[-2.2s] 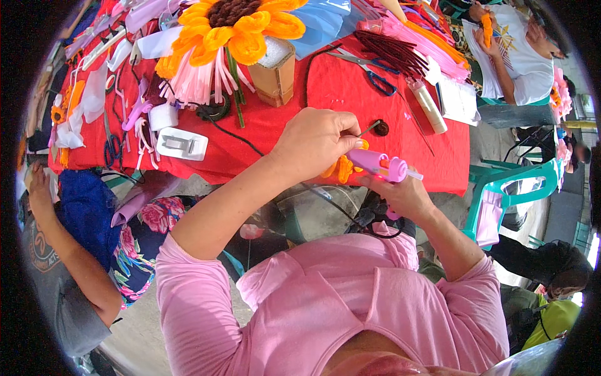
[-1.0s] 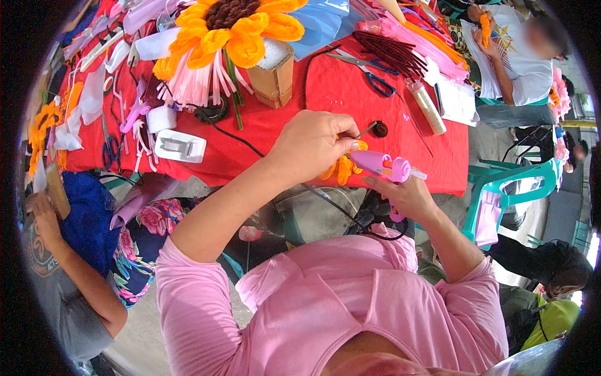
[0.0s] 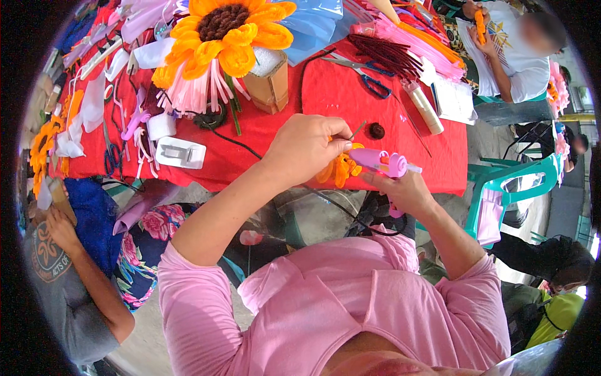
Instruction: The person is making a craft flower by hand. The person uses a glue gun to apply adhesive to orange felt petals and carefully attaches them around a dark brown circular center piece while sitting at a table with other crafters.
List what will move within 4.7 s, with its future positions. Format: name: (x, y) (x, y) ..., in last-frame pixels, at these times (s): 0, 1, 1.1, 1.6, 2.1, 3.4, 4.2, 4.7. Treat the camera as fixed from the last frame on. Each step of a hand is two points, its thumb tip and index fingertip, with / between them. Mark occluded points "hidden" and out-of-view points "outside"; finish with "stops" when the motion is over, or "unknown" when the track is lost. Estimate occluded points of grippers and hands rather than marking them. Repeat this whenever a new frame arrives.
pink hot glue gun: (383, 163) (383, 159) (382, 158) (381, 155) (378, 152) (380, 150) (367, 174) (358, 174)
right hand: (370, 185)/(365, 176) (365, 182)/(366, 169) (363, 177)/(368, 165) (362, 170)/(370, 162) (359, 168)/(365, 159) (360, 166)/(361, 154) (350, 193)/(361, 184) (344, 194)/(362, 182)

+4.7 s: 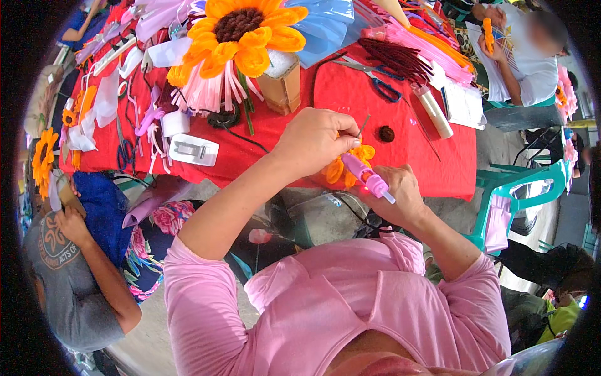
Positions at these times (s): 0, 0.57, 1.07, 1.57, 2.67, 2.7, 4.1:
pink hot glue gun: (367, 176) (371, 176) (395, 147) (388, 141) (396, 148) (396, 148) (401, 168)
right hand: (353, 195)/(371, 184) (356, 196)/(373, 187) (378, 158)/(377, 157) (364, 154)/(367, 153) (367, 155)/(365, 148) (367, 155)/(365, 149) (369, 167)/(366, 162)

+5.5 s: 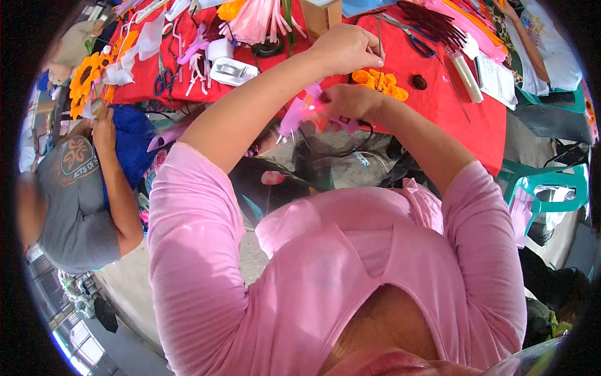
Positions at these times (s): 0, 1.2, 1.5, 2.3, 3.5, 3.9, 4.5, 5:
pink hot glue gun: (302, 110) (295, 80) stops
orange petal flower with wire stem: (379, 84) (379, 92) (384, 93) (383, 95) (385, 96) (383, 97) stops
dark brown round flower center: (418, 82) (418, 82) (418, 82) (416, 88) (438, 41) (419, 39) (437, 20) (449, 8)
left hand: (381, 66)/(377, 60) (378, 62)/(373, 57) (382, 66)/(376, 61) (388, 73)/(384, 66) (394, 70)/(389, 65) (396, 71)/(388, 64) (394, 70)/(389, 66) (397, 68)/(390, 61)
right hand: (307, 122)/(322, 122) (319, 129)/(315, 113) (426, 91)/(431, 83) (416, 96)/(419, 86) (436, 55)/(432, 18) (417, 53)/(411, 10) (441, 18)/outside (469, 13)/outside

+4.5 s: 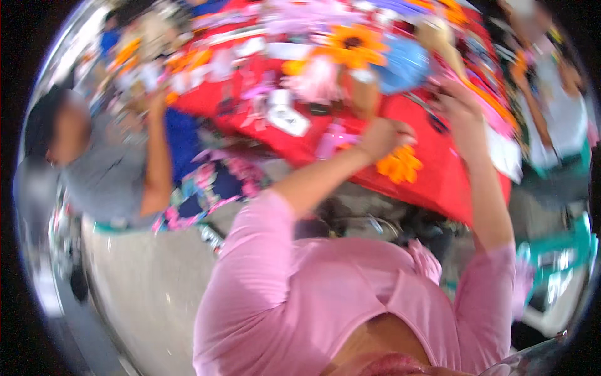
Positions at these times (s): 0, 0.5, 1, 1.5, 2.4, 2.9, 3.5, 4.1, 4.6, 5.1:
dark brown round flower center: (444, 103) (456, 93) (459, 95) (445, 103) (442, 107) (439, 104) (437, 115) (425, 118) stops
right hand: (449, 102)/(443, 83) (470, 96)/(452, 80) (470, 100)/(457, 91) (456, 112)/(455, 106) (448, 118)/(452, 114) (444, 119)/(447, 112) (436, 128)/(444, 123) (427, 134)/(436, 122) (427, 134)/(432, 117) (425, 136)/(428, 119)

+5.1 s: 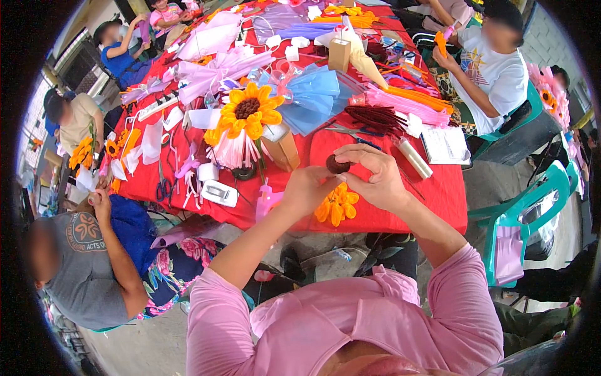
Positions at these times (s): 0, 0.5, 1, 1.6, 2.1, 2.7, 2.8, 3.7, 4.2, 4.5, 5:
dark brown round flower center: (337, 164) (339, 162) (339, 163) (339, 164) (338, 166) (337, 169) (336, 171) (332, 191) (333, 195) stops
left hand: (340, 181)/(336, 177) (341, 181)/(337, 177) (342, 180)/(335, 178) (341, 181)/(337, 175) (341, 181)/(333, 179) (329, 184)/(327, 156) (328, 178)/(325, 145) (334, 165)/(332, 160) stops

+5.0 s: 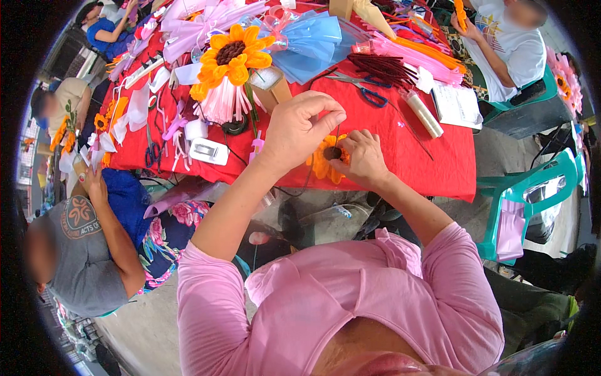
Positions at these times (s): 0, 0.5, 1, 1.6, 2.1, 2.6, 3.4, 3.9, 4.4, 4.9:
orange petal flower with wire stem: (329, 158) (331, 158) (333, 156) (333, 157) (333, 156) (333, 156) (336, 158) (338, 161) (334, 158) (342, 161)
left hand: (338, 117)/(336, 112) (342, 118)/(339, 113) (325, 154)/(315, 143) (331, 167)/(319, 157) (327, 167)/(319, 157) (328, 162)/(317, 157) (327, 156)/(318, 152) (334, 157)/(324, 154) (319, 151)/(319, 141) (333, 160)/(330, 151)
right hand: (336, 164)/(342, 149) (340, 159)/(345, 145) (345, 146)/(340, 134) (352, 165)/(355, 152) (345, 161)/(347, 147) (344, 144)/(342, 129) (328, 142)/(334, 141) (333, 146)/(340, 148) (333, 149)/(337, 148) (345, 156)/(344, 149)

